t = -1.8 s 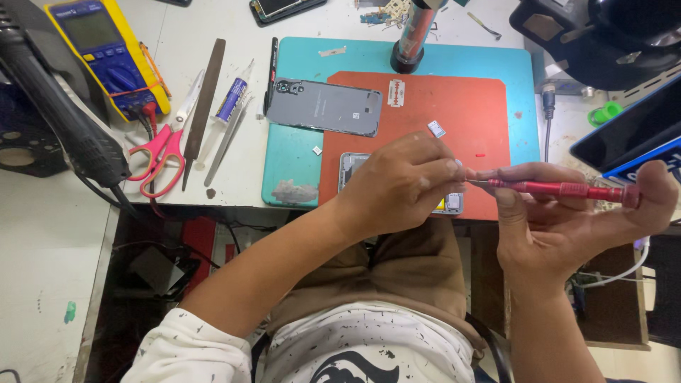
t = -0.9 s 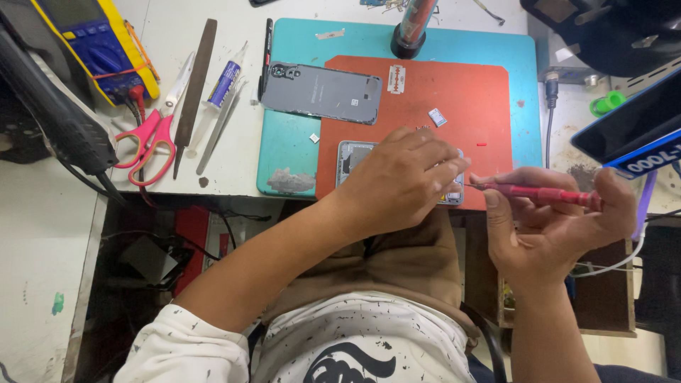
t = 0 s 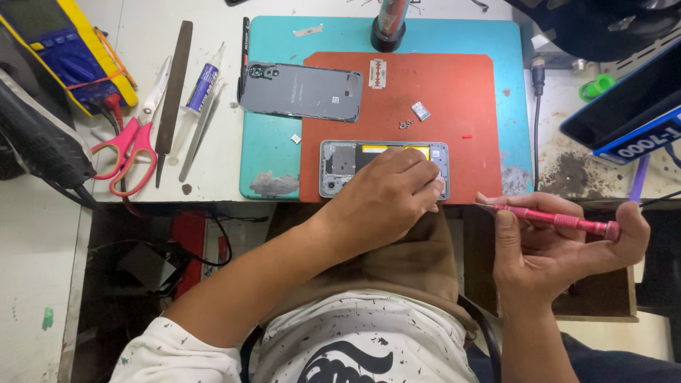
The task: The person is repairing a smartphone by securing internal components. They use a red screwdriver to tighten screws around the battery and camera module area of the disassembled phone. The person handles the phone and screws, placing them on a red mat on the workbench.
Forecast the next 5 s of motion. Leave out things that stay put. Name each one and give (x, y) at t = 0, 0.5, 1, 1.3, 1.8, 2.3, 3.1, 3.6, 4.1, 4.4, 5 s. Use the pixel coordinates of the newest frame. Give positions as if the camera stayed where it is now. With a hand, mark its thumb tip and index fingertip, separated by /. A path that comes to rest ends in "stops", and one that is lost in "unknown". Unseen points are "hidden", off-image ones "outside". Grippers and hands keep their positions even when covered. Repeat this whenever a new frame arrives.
red precision screwdriver: (553, 219) (538, 223) (541, 229) (549, 227) (496, 211) (487, 202) (482, 206) (466, 195) (472, 192) stops
left hand: (433, 209)/(440, 188) (435, 215)/(439, 206) (454, 211)/(451, 204) (464, 215)/(458, 209) (435, 201)/(438, 195) (426, 207)/(436, 195) (411, 212)/(418, 202) (412, 213)/(418, 205) (405, 211)/(415, 204) (396, 122)/(400, 115) (414, 129)/(408, 121)
right hand: (504, 212)/(610, 213) (492, 213)/(591, 214) (485, 220)/(615, 217) (492, 214)/(605, 215) (464, 212)/(527, 190) (457, 206)/(517, 181) (451, 209)/(512, 185) (437, 197)/(466, 171) (456, 207)/(491, 174) (462, 212)/(489, 180) (458, 207)/(487, 164)

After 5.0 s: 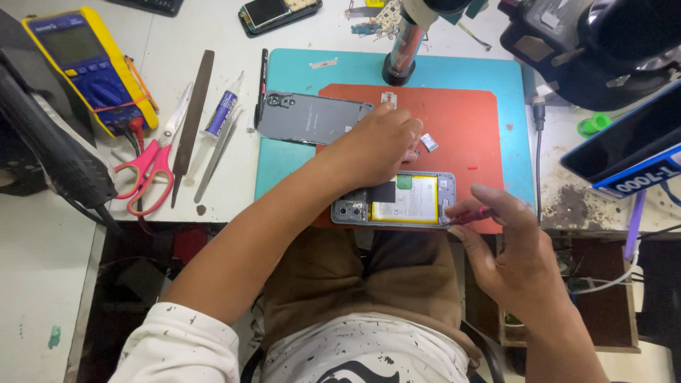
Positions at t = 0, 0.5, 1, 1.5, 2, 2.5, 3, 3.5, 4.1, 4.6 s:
red precision screwdriver: (475, 215) (547, 189) (497, 169) (481, 168) (471, 158) (481, 169) (451, 161) (454, 154) (453, 154) (448, 146)
left hand: (415, 153)/(409, 145) (391, 144)/(404, 139) (411, 165)/(424, 126) (412, 169)/(417, 114) (420, 167)/(418, 104) (362, 132)/(363, 99) (359, 153)/(361, 138) (380, 154)/(379, 144) (307, 145)/(307, 135) (311, 159)/(308, 140)
right hand: (457, 228)/(482, 192) (512, 195)/(591, 164) (459, 182)/(537, 146) (444, 176)/(515, 149) (441, 178)/(502, 126) (452, 180)/(505, 145) (433, 165)/(452, 134) (437, 172)/(461, 131) (435, 164)/(461, 127) (431, 168)/(455, 118)

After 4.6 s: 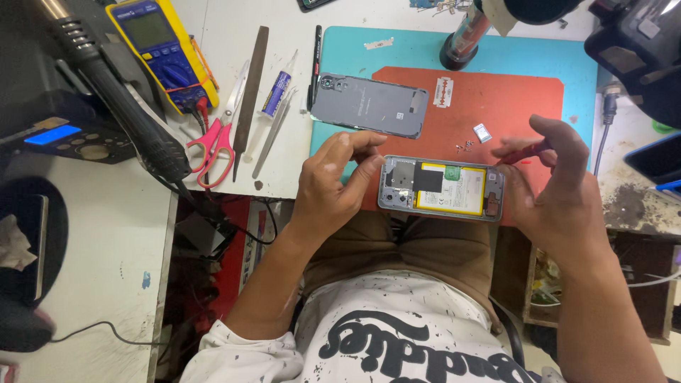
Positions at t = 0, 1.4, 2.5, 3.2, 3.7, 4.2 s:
red precision screwdriver: (522, 153) (523, 229) (477, 204) (434, 185) (417, 186) (435, 181)
left hand: (379, 157)/(378, 138) (429, 217)/(417, 199) (335, 107)/(348, 99) (332, 110)/(345, 105) stops
right hand: (496, 170)/(540, 128) (470, 217)/(591, 229) (443, 198)/(510, 191) (410, 187)/(429, 160) (411, 196)/(414, 173) (411, 182)/(437, 165)

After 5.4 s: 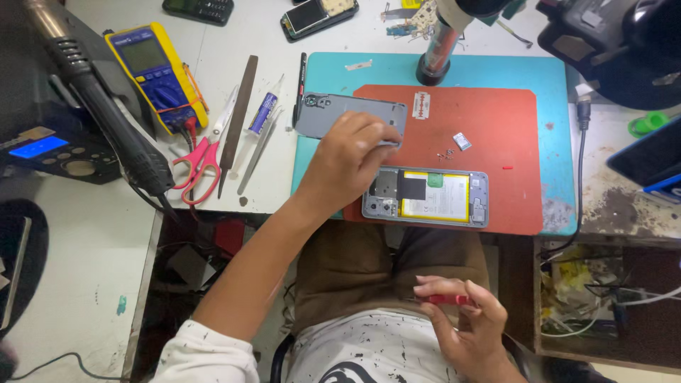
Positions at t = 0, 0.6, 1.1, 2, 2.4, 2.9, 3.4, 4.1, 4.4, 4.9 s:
red precision screwdriver: (447, 299) (454, 289) (524, 238) (406, 186) (397, 184) (393, 182) (363, 187) (373, 183) (363, 180) (409, 204)
left hand: (389, 149)/(391, 142) (446, 162)/(443, 152) (380, 168)/(391, 154) (367, 193)/(361, 155) (366, 194)/(356, 151) (351, 184)/(344, 142) (338, 142)/(334, 118) (334, 140)/(336, 125) (331, 141)/(335, 126) (342, 142)/(343, 131)
right hand: (423, 306)/(468, 280) (433, 296)/(471, 274) (479, 234)/(568, 227) (389, 198)/(419, 159) (384, 197)/(404, 161) (381, 197)/(398, 156) (363, 193)/(352, 169) (361, 191)/(362, 159) (352, 190)/(349, 157) (391, 211)/(401, 183)

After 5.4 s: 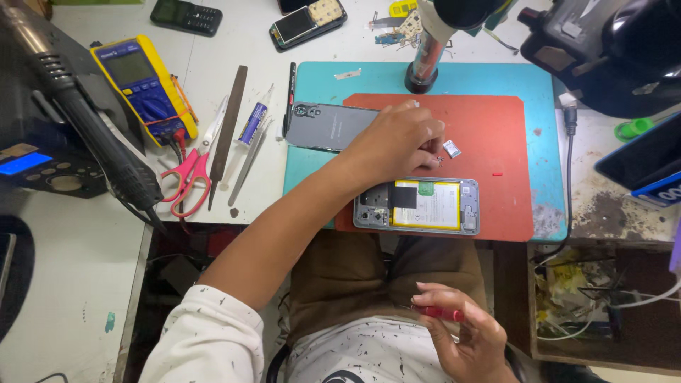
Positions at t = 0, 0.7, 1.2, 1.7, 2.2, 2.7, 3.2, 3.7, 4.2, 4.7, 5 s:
red precision screwdriver: (438, 313) (472, 293) (545, 251) (502, 265) (475, 267) (407, 186) (378, 176) (372, 175) (365, 161) (360, 166) (352, 170)
left hand: (435, 166)/(428, 153) (398, 166)/(412, 157) (378, 173)/(384, 165) (401, 251)/(396, 226) (395, 249)/(387, 229) (361, 190)/(344, 147) (355, 191)/(341, 144) (345, 189)/(345, 150) (306, 164)/(308, 139) stops
right hand: (423, 318)/(464, 295) (451, 295)/(510, 273) (498, 249)/(544, 237) (462, 257)/(565, 261) (438, 251)/(505, 260) (389, 197)/(429, 160) (366, 190)/(381, 148) (363, 189)/(373, 140) (344, 170)/(356, 144) (339, 178)/(350, 141) (334, 180)/(333, 147)

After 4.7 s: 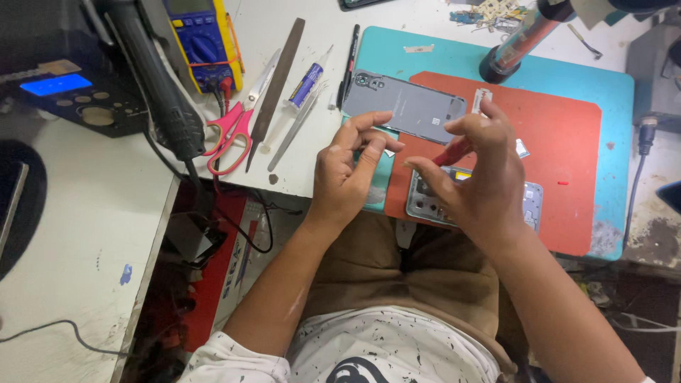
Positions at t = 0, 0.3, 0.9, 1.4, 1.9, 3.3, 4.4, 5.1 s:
red precision screwdriver: (452, 154) (443, 158) (426, 166) (554, 191) (674, 198) (571, 238) (466, 145) (470, 131)
left hand: (379, 138)/(386, 115) (380, 139)/(388, 117) (377, 137)/(384, 120) (390, 142)/(394, 125) (473, 162)/(471, 151) (453, 212)/(449, 192) (435, 164)/(440, 104) (401, 140)/(412, 101)
right hand: (417, 163)/(454, 125) (413, 165)/(434, 129) (411, 171)/(412, 121) (500, 191)/(603, 171) (622, 193)/outside (514, 220)/(657, 241) (439, 157)/(484, 119) (437, 141)/(471, 108)

